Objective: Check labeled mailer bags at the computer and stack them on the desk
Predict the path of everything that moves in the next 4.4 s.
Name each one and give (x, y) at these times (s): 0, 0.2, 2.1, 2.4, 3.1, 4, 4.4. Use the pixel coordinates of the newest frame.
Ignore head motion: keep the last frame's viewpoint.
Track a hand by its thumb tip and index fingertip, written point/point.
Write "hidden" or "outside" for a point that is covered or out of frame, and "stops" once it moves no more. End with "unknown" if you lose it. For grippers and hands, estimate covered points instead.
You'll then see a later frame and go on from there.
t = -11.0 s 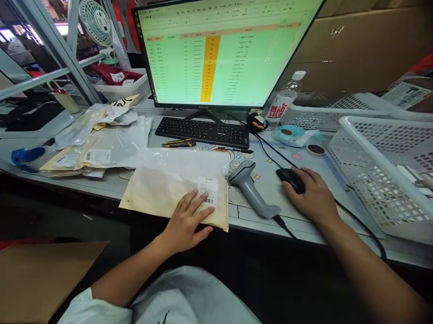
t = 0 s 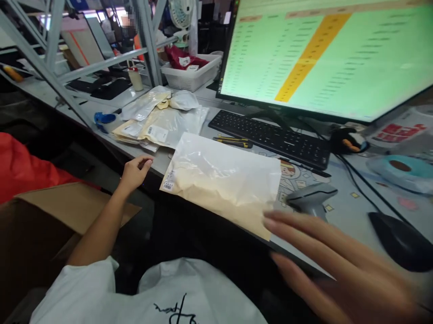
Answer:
white and yellow mailer bag: (173, 126) (173, 126) (274, 102) (286, 112) (221, 93) (136, 115) (144, 121)
left hand: (152, 161)/(154, 161) (157, 147)/(158, 141) (189, 58)/(195, 61) (205, 87)/(209, 88) (204, 133)/(196, 125) (134, 146)/(130, 143) (132, 148)/(132, 145)

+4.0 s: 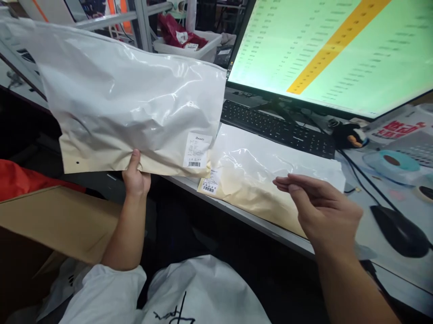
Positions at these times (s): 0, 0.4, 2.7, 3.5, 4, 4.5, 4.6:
white and yellow mailer bag: (135, 103) (144, 112) (126, 126) (126, 95) (141, 40) stops
white and yellow mailer bag: hidden hidden (180, 110) (162, 81) (174, 87) (178, 65) (179, 52)
left hand: (138, 148)/(131, 142) (135, 149)/(133, 145) (118, 172)/(119, 166) (122, 147)/(118, 160) (156, 113)/(161, 105) (147, 46)/(149, 47) (140, 19)/(142, 23)
right hand: (287, 183)/(287, 175) (277, 185)/(270, 176) (143, 120)/(139, 103) (175, 95)/(183, 93) (210, 148)/(214, 154) (219, 144)/(219, 150) (225, 133)/(225, 141)

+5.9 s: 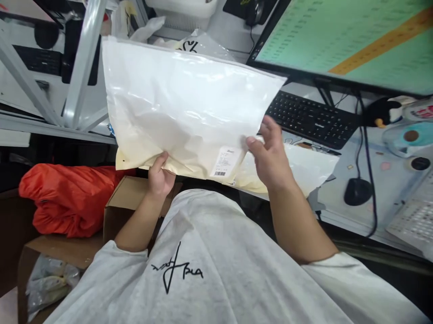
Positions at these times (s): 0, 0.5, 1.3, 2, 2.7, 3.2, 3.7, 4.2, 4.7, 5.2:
white and yellow mailer bag: (189, 112) (188, 121) (189, 128) stops
white and yellow mailer bag: (200, 45) (200, 45) (200, 45) (200, 45) (209, 64) outside (182, 127) (177, 135) (174, 135) (180, 90)
left hand: (165, 151)/(166, 145) (162, 153)/(164, 145) (170, 141)/(171, 149) (195, 156)/(192, 138) (204, 96)/(202, 73) outside/(175, 13) (153, 120)/(158, 121) (148, 135)/(157, 128) (156, 149)/(156, 130) (176, 107)/(176, 104)
right hand: (247, 138)/(257, 115) (231, 160)/(226, 148) (215, 148)/(218, 144) (245, 184)/(244, 169) (242, 179)/(245, 165) (254, 166)/(260, 153) (216, 146)/(215, 141) (219, 137)/(220, 131) (213, 141)/(213, 133) (222, 124)/(230, 109)

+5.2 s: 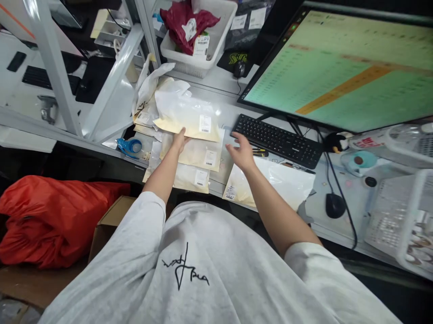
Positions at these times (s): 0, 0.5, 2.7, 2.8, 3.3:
white and yellow mailer bag: (188, 115) (194, 122) (211, 118) hidden hidden
white and yellow mailer bag: (169, 90) (169, 90) (199, 154) (196, 150) (205, 150)
left hand: (184, 128)/(184, 125) (182, 128)/(180, 138) (181, 146)/(177, 141) (190, 142)/(183, 136) (189, 152)/(186, 140)
right hand: (225, 144)/(230, 133) (208, 153)/(206, 142) (256, 157)/(241, 153) (260, 158)/(234, 146) (223, 173)/(216, 177)

